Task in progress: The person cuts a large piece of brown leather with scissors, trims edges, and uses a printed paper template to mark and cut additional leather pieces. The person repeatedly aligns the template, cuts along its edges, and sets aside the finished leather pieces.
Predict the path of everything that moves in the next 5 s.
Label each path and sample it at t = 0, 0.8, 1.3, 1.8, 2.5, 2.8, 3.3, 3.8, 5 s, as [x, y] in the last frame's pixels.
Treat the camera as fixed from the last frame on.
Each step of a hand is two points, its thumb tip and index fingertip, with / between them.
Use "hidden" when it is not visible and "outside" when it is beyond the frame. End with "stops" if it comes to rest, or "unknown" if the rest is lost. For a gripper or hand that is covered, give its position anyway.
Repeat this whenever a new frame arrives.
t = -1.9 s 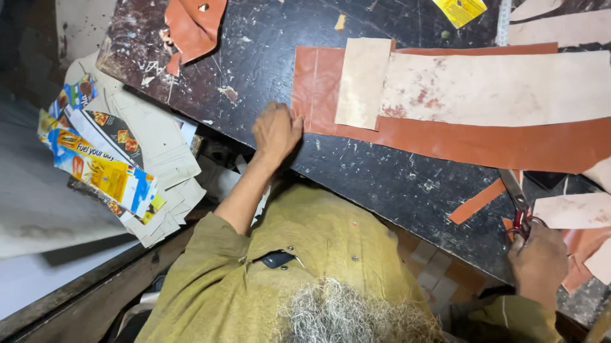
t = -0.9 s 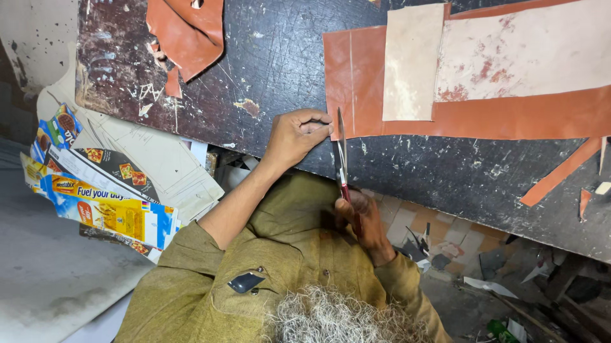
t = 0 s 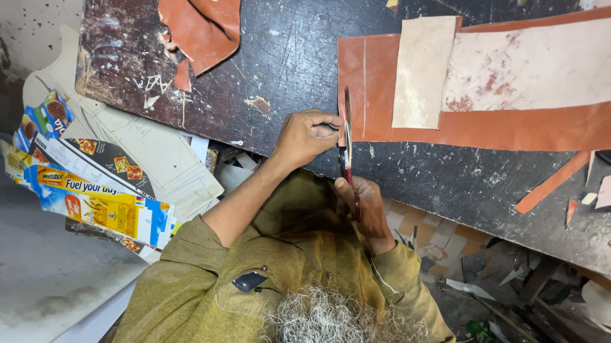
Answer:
red-handled scissors: [347, 157] [347, 138] [347, 119] [372, 112] [596, 207] [592, 202] [595, 217] stops
narrow brown leather panel with cuff and pale underside: [552, 67] [552, 67] [552, 67] [552, 67] [552, 67] [552, 67] [480, 82] [414, 129] [433, 147]
wide brown leather panel with rounded end: [525, 130] [525, 130] [525, 130] [525, 130] [506, 125] outside stops
thin leather edge trimming: hidden [341, 105] [334, 100] [331, 144] [333, 162] [314, 166] stops
left hand: [339, 135]/[341, 123] [335, 142]/[339, 127] [325, 150]/[332, 140] [321, 175]/[324, 163] [357, 109]/[336, 108] [296, 111]/[284, 82] [347, 109]/[358, 103] [325, 59]/[296, 32] [294, 46]/[289, 29]
right hand: [340, 180]/[344, 201] [341, 157]/[344, 181] [335, 138]/[336, 155] [359, 137]/[355, 148] [552, 210]/[565, 231] [546, 211]/[563, 236] [491, 177]/[537, 151] [487, 137]/[511, 104] [507, 75]/[527, 63]

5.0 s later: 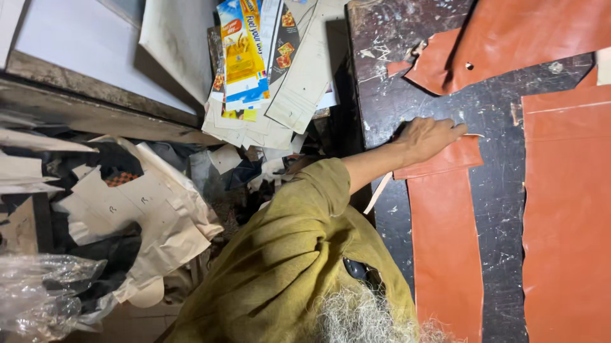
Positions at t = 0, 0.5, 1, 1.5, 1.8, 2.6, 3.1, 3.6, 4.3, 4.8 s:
narrow brown leather panel with cuff and pale underside: [447, 276] [440, 263] stops
long printed cereal-box template: [310, 71] [310, 71] [313, 51] [390, 74] [573, 269] [450, 252] [454, 257] [458, 256] [440, 243] [443, 245]
left hand: [463, 133]/[472, 124] [352, 91]/[343, 76] [313, 75]/[290, 56] [392, 125]/[391, 94] [452, 194]/[484, 212] [402, 191]/[429, 198] [398, 159]/[416, 143] [390, 155]/[407, 138] [387, 153]/[400, 136] [388, 155]/[401, 137]

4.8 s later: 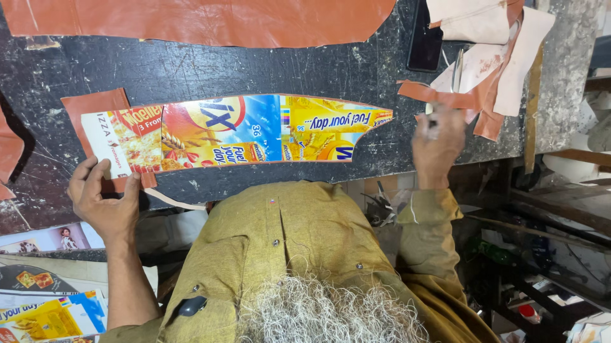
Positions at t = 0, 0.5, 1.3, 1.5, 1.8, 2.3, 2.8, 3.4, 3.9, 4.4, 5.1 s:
long printed cereal-box template: [234, 130] [251, 127] [262, 125] [245, 128] [234, 129] [247, 125] [232, 126] stops
small pale chalk piece: [429, 109] [429, 109] [429, 109] [429, 109] [429, 109] [431, 108] [115, 114] [116, 107] [172, 162] [121, 173] [189, 162]
left hand: [139, 178]/[111, 167] [140, 177]/[111, 164] [137, 177]/[113, 162] [149, 170]/[130, 155] [176, 153]/[153, 135] [187, 156]/[159, 130] [193, 155]/[164, 133] [193, 154]/[167, 136] [162, 148]/[158, 131] [149, 128]/[133, 109] [144, 129]/[145, 113]
right hand: [423, 118]/[433, 112] [391, 123]/[396, 111] [395, 122]/[397, 112] [389, 121]/[396, 111] [389, 123]/[395, 112] [414, 107]/[426, 107] [124, 115]/[120, 108] [125, 110]/[114, 103] [176, 160]/[171, 155] [125, 179]/[121, 171] [196, 165]/[189, 157]

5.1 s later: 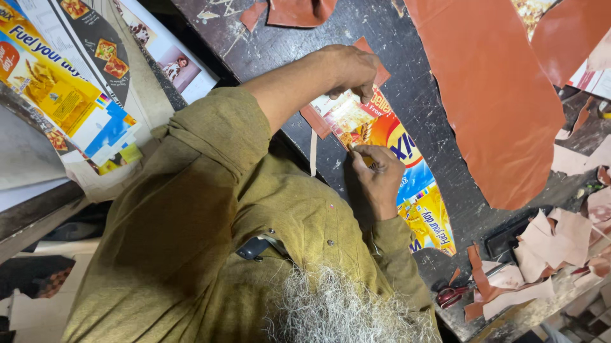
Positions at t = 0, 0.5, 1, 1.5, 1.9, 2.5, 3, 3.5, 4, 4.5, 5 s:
small pale chalk piece: [350, 148] [412, 188] [438, 262] [429, 264] [419, 251] [433, 251] [419, 244] [420, 256] [444, 217] [444, 225] [416, 255]
left hand: [348, 96]/[358, 88] [344, 130]/[355, 104] [353, 144]/[367, 118] [397, 201]/[426, 189] [401, 228]/[427, 229] [412, 223]/[435, 241] [414, 226]/[432, 240] [412, 227]/[427, 232] [403, 229]/[426, 234] [398, 226]/[423, 231] [402, 226]/[420, 231]
right hand: [355, 156]/[358, 148] [413, 191]/[416, 186] [437, 265]/[443, 263] [428, 266]/[437, 264] [421, 254]/[428, 251] [439, 252]/[438, 254] [426, 245]/[425, 247] [421, 255]/[426, 257] [449, 223]/[453, 220] [445, 232]/[449, 227] [424, 262]/[427, 259]

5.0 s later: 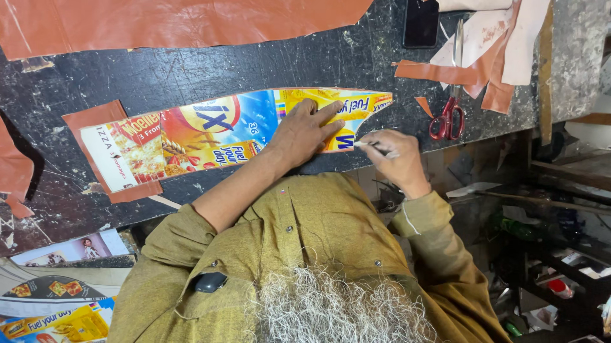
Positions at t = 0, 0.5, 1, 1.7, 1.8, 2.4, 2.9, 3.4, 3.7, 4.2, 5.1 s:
red-handled scissors: [453, 95] [453, 95] [453, 95] [451, 101] [451, 103] [425, 172] [397, 143] [403, 144] [402, 144] [384, 147] [365, 149]
long printed cereal-box template: [229, 129] [229, 129] [229, 129] [211, 114] [196, 89] outside stops
small pale chalk piece: [360, 144] [330, 149] [433, 108] [488, 62] stops
left hand: [321, 140]/[340, 123] [318, 130]/[338, 124] [284, 154]/[304, 117] [204, 153]/[211, 99] [193, 131]/[199, 80] [316, 160]/[320, 164] [346, 148]/[350, 149] [344, 148]/[349, 149] [344, 147]/[349, 149] [346, 148]/[350, 150] [351, 152]/[352, 157]
right hand: [367, 144]/[367, 138] [335, 156]/[333, 150] [433, 109]/[437, 102] [435, 122]/[452, 113] [435, 124]/[449, 118] [447, 187]/[454, 191] [422, 148]/[434, 148] [416, 159]/[431, 152] [417, 160]/[435, 151] [405, 160]/[421, 151] [381, 159]/[395, 153]

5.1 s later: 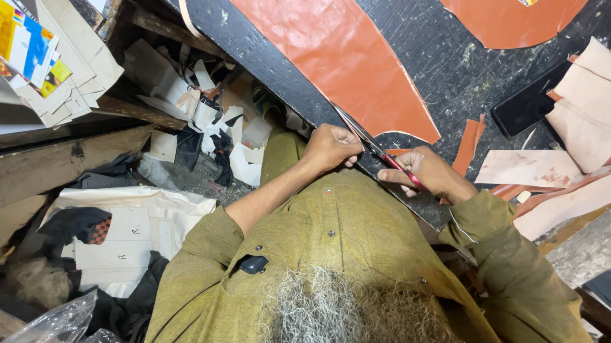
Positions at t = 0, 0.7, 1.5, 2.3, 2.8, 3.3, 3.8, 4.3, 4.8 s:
red-handled scissors: [377, 152] [358, 130] [347, 124] [255, 13] [251, 10] outside [248, 1] outside outside
left hand: [361, 146]/[357, 151] [361, 149]/[358, 153] [301, 129]/[293, 134] outside outside outside outside outside outside
right hand: [377, 174]/[390, 183] [360, 153]/[376, 165] [351, 140]/[366, 155] [265, 25]/[281, 51] [255, 36]/[279, 44] [239, 15]/[257, 26] [262, 29]/[281, 35] outside outside

